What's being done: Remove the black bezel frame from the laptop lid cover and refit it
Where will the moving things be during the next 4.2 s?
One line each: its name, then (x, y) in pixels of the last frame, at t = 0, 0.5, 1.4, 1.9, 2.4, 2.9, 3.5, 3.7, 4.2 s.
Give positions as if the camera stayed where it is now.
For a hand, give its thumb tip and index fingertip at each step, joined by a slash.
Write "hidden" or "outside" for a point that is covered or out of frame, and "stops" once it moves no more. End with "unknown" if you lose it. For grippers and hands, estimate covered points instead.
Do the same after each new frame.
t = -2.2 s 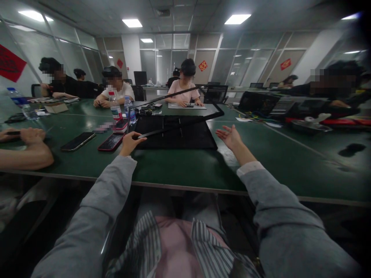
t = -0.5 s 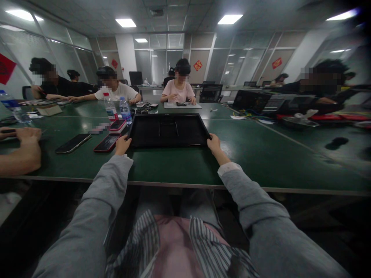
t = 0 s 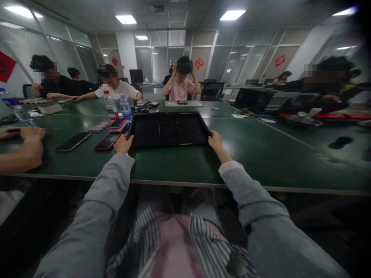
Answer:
left hand: (132, 137)/(127, 136) (158, 138)/(155, 132) (153, 138)/(155, 134) (152, 139)/(155, 135) (151, 139)/(154, 136) (152, 139)/(154, 136) (151, 139)/(154, 136) (152, 139)/(154, 136) (143, 135)/(147, 133)

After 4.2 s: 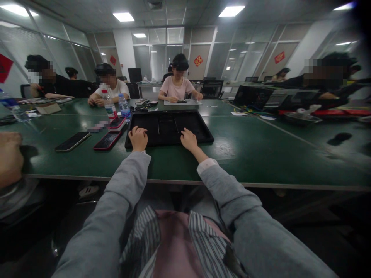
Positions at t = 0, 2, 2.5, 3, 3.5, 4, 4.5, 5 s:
black rectangular bezel frame: (169, 128) (230, 126) (248, 116) (276, 101) (192, 100) (176, 114) (171, 128) (170, 133)
black laptop lid cover: (169, 129) (230, 126) (250, 129) (280, 132) stops
left hand: (144, 134)/(147, 132) (127, 134)/(131, 135) (128, 134)/(132, 136) (129, 134)/(133, 136) (129, 131)/(129, 132) (131, 129)/(130, 128) (133, 136)/(131, 136) (133, 139)/(131, 141)
right hand: (183, 135)/(182, 131) (253, 141)/(264, 136) unknown

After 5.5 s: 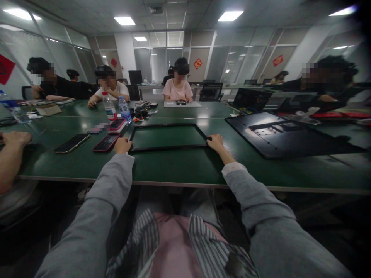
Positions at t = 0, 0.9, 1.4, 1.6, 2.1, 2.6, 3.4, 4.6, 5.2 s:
black rectangular bezel frame: (168, 137) (168, 137) (168, 136) (168, 137) (168, 136) (168, 135) (168, 136) (170, 123) (169, 126)
left hand: (131, 142)/(130, 140) (131, 142)/(129, 141) (131, 142)/(129, 141) (131, 142)/(129, 141) (131, 141)/(129, 140) (131, 140)/(129, 139) (131, 141)/(130, 140) (128, 133)/(126, 129) (129, 134)/(127, 130)
right hand: (209, 140)/(208, 137) (208, 141)/(208, 138) (208, 140)/(208, 137) (208, 140)/(208, 137) (208, 140)/(208, 138) (209, 140)/(209, 137) (208, 140)/(208, 138) (213, 132)/(214, 127) (212, 135)/(213, 131)

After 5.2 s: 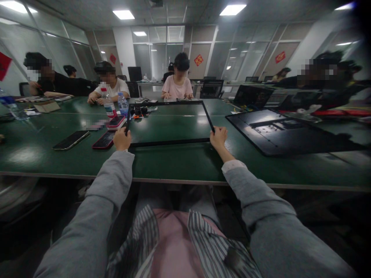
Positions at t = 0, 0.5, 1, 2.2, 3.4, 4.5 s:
black rectangular bezel frame: (169, 123) (169, 131) (169, 134) stops
left hand: (129, 131)/(127, 127) (130, 137)/(129, 135) (131, 138)/(130, 137) (131, 138)/(130, 137) (131, 138)/(129, 137) (141, 138)/(141, 137)
right hand: (212, 132)/(213, 128) (209, 137)/(210, 135) stops

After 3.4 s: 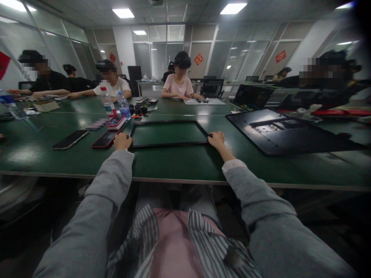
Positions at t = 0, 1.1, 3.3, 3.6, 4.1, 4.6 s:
black rectangular bezel frame: (169, 134) (171, 134) (172, 109) (171, 121) (165, 120) (164, 126)
left hand: (131, 138)/(129, 136) (141, 138)/(141, 137) (142, 132)/(137, 131) (145, 137)/(139, 134) (142, 141)/(136, 139) unknown

